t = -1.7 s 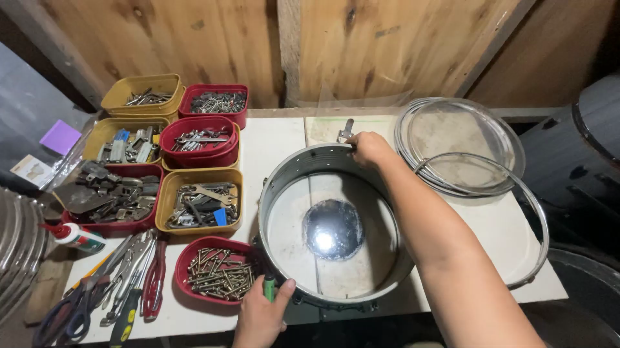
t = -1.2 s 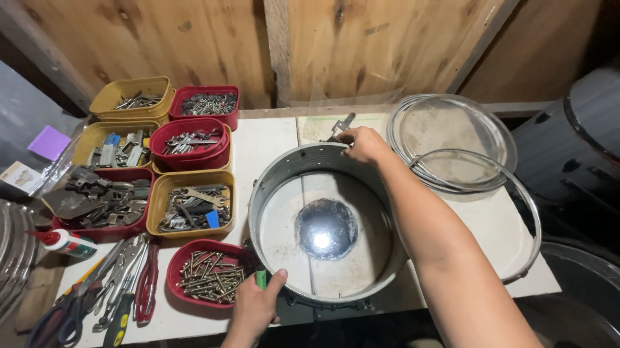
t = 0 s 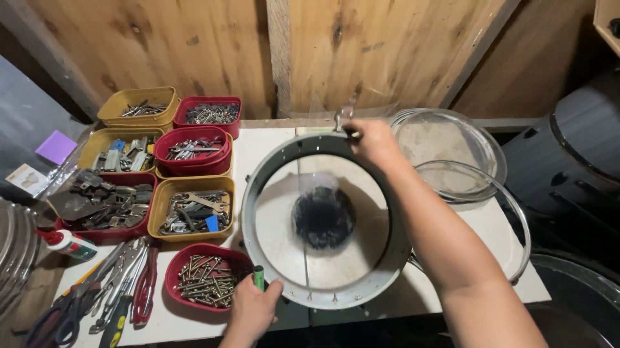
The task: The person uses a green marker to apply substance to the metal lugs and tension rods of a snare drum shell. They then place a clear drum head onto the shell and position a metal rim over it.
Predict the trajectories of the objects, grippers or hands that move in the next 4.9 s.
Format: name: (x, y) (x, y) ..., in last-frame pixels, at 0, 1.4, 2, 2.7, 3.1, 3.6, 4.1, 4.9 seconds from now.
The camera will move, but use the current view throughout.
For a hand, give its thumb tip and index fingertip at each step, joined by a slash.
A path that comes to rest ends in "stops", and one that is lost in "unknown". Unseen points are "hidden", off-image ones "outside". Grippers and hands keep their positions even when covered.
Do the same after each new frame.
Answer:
grey-green snare drum shell: (325, 220) (321, 297) (327, 298) (333, 307) (333, 300) (324, 295) (322, 289) (325, 288)
green marker: (259, 278) (269, 288) (301, 311) (333, 280) (283, 263) (285, 290) (293, 273) (291, 276)
black marker cap: hidden (342, 279) (373, 290) (387, 273) (394, 264) (391, 250) (392, 253) (392, 257)
chrome snare strainer with lever: (346, 117) (384, 248) (373, 235) (364, 234) (370, 224) stops
left hand: (279, 279)/(271, 291) (330, 298)/(328, 274) (338, 326)/(357, 293) (378, 298)/(371, 285) (332, 267)/(321, 245) (327, 298)/(333, 274) (335, 273)/(327, 267) (340, 279)/(331, 277)
right hand: (351, 143)/(342, 127) (378, 272)/(408, 246) (368, 286)/(390, 235) (368, 280)/(379, 239) (375, 259)/(383, 229) (372, 248)/(380, 226) (368, 255)/(383, 226) (369, 256)/(382, 229)

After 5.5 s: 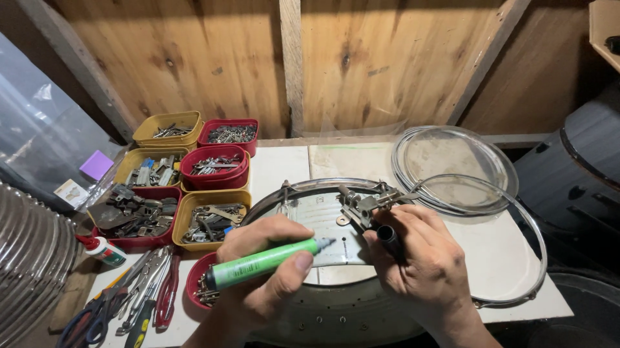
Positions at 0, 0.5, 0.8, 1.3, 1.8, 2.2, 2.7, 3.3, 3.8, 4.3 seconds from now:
grey-green snare drum shell: (329, 269) (330, 280) (328, 286) (333, 293) (338, 293) (339, 292) (340, 295) (335, 292) (335, 286) (338, 284)
green marker: (269, 262) (267, 305) (294, 278) (308, 302) (321, 274) (327, 276) (279, 255) (305, 258) (309, 265) (306, 263)
black marker cap: (389, 239) (382, 289) (363, 298) (370, 300) (378, 300) (378, 301) (322, 321) (301, 328) (312, 343) (305, 342)
chrome snare strainer with lever: (366, 209) (354, 243) (348, 246) (348, 248) (350, 243) (349, 240) (347, 242) (343, 247) stops
left hand: (305, 257)/(311, 241) (307, 282)/(303, 245) (346, 292)/(333, 246) (322, 297)/(339, 268) (332, 273)/(349, 247) (338, 270)/(354, 256) (314, 237)/(290, 224) (336, 252)/(333, 241) (330, 259)/(334, 251) (321, 264)/(329, 253)
right hand: (366, 238)/(380, 216) (360, 285)/(371, 254) (345, 294)/(357, 262) (356, 286)/(353, 258) (365, 294)/(359, 267) (366, 294)/(362, 265) (347, 290)/(351, 254) (357, 294)/(371, 245) (352, 294)/(367, 236) (352, 292)/(371, 234)

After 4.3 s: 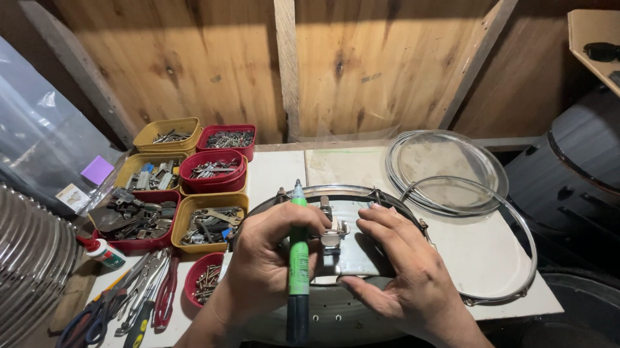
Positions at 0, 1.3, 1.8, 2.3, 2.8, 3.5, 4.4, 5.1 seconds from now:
green marker: (298, 248) (310, 248) (299, 243) (300, 234) (301, 235) (300, 241) (298, 253) (298, 255)
black marker cap: (297, 319) (308, 319) (292, 314) (294, 300) (296, 296) (294, 302) (283, 323) (284, 322)
chrome snare strainer with lever: (332, 233) (340, 234) (335, 235) (336, 230) (339, 233) (341, 238) (342, 243) (343, 244)
left hand: (312, 249)/(319, 238) (339, 256)/(330, 240) (330, 252)/(327, 228) (330, 242)/(329, 213) (319, 242)/(328, 215) (318, 257)/(326, 224) (329, 260)/(329, 238) (331, 262)/(329, 239)
right hand: (343, 279)/(360, 224) (340, 281)/(348, 228) (341, 281)/(347, 229) (340, 280)/(356, 229) (345, 285)/(364, 242) (352, 294)/(368, 238) (353, 296)/(366, 239) (344, 293)/(352, 264)

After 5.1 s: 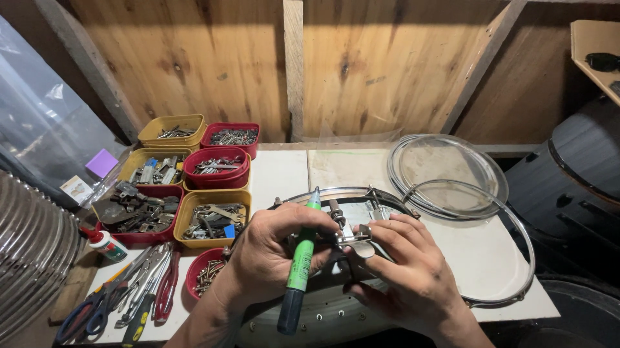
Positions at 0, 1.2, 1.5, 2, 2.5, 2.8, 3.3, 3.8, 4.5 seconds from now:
grey-green snare drum shell: (327, 272) (312, 276) (312, 274) (313, 273) (313, 273) (311, 273) (310, 272) (335, 278) (345, 286)
green marker: (304, 246) (248, 254) (244, 224) (275, 263) (274, 265) (221, 221) (227, 218) (305, 262) (311, 270)
black marker cap: (290, 311) (235, 318) (207, 267) (241, 301) (238, 303) (164, 255) (164, 247) (288, 343) outside
chrome snare strainer with lever: (348, 238) (347, 249) (347, 247) (346, 249) (347, 251) (343, 251) (344, 250) (347, 251) (352, 253)
left hand: (336, 254)/(334, 232) (279, 246)/(281, 223) (270, 218)/(281, 187) (294, 256)/(312, 231) (294, 260)/(311, 236) (250, 218)/(266, 188) (258, 216)/(269, 189) (346, 267)/(338, 233) (350, 272)/(344, 246)
right hand: (347, 286)/(356, 258) (356, 291)/(348, 266) (353, 294)/(349, 267) (358, 290)/(347, 266) (360, 286)/(348, 270) (350, 294)/(343, 269) (353, 290)/(352, 268) (357, 288)/(357, 264) (354, 291)/(356, 271)

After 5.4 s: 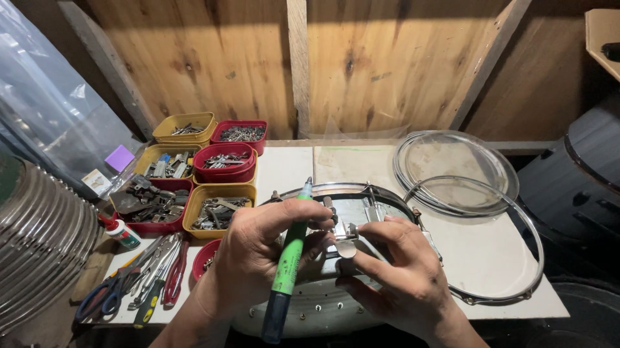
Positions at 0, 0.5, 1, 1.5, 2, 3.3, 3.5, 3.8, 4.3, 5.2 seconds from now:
grey-green snare drum shell: (334, 268) (334, 267) (334, 266) (331, 267) (320, 263) (322, 265) stops
green marker: (294, 244) (293, 244) (296, 242) (294, 239) (272, 233) (306, 239) (301, 247) (301, 260) (301, 262) (301, 269)
black marker cap: (275, 317) (272, 318) (273, 315) (272, 310) (251, 299) (286, 313) (280, 317) (279, 325) (287, 326) (285, 325)
left hand: (332, 242)/(327, 223) (332, 251)/(328, 224) (330, 249)/(329, 225) (327, 242)/(327, 221) (311, 252)/(307, 206) (327, 243)/(338, 220) (322, 245)/(332, 234) (324, 260)/(336, 245) (319, 270)/(334, 240) (323, 272)/(340, 249)
right hand: (348, 282)/(348, 254) (349, 280)/(375, 255) (360, 267)/(374, 241) (341, 285)/(350, 253) (337, 282)/(340, 256) (339, 281)/(355, 258) (338, 279)/(353, 258) (344, 280)/(356, 252) (339, 278)/(351, 244) (342, 277)/(352, 257)

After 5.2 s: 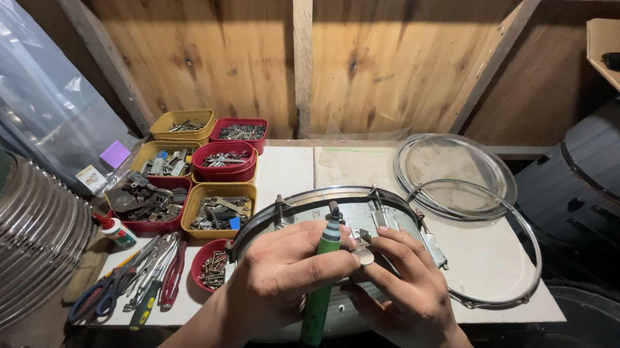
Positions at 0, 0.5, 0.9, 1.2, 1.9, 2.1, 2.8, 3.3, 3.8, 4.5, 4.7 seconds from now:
grey-green snare drum shell: (337, 271) (336, 270) (333, 268) (322, 271) (342, 270) (346, 273) stops
green marker: (322, 280) (312, 268) (261, 199) (258, 221) (268, 278) (271, 288) (313, 213) (305, 218) (303, 220) (234, 192) (235, 195)
black marker cap: (306, 341) (304, 341) (263, 242) (250, 257) (274, 332) (279, 316) (296, 262) (286, 263) (286, 265) (178, 233) (175, 230)
chrome snare strainer with lever: (355, 244) (352, 244) (345, 243) (356, 239) (366, 228) stops
left hand: (346, 284)/(362, 260) (348, 298)/(350, 243) (283, 195)/(279, 167) (282, 213)/(279, 194) (305, 269)/(285, 251) (310, 276)/(287, 258) (317, 220)/(343, 198) (334, 212)/(336, 197) (333, 213)/(334, 199) (231, 184)/(262, 158) (244, 184)/(251, 173)
right hand: (354, 285)/(363, 264) (345, 290)/(355, 262) (338, 292)/(350, 256) (374, 294)/(371, 250) (403, 269)/(382, 229) (399, 266)/(385, 226) (400, 258)/(387, 224) (401, 260)/(399, 224) (401, 261)/(396, 226) (401, 258)/(387, 226) (402, 258)/(385, 226)

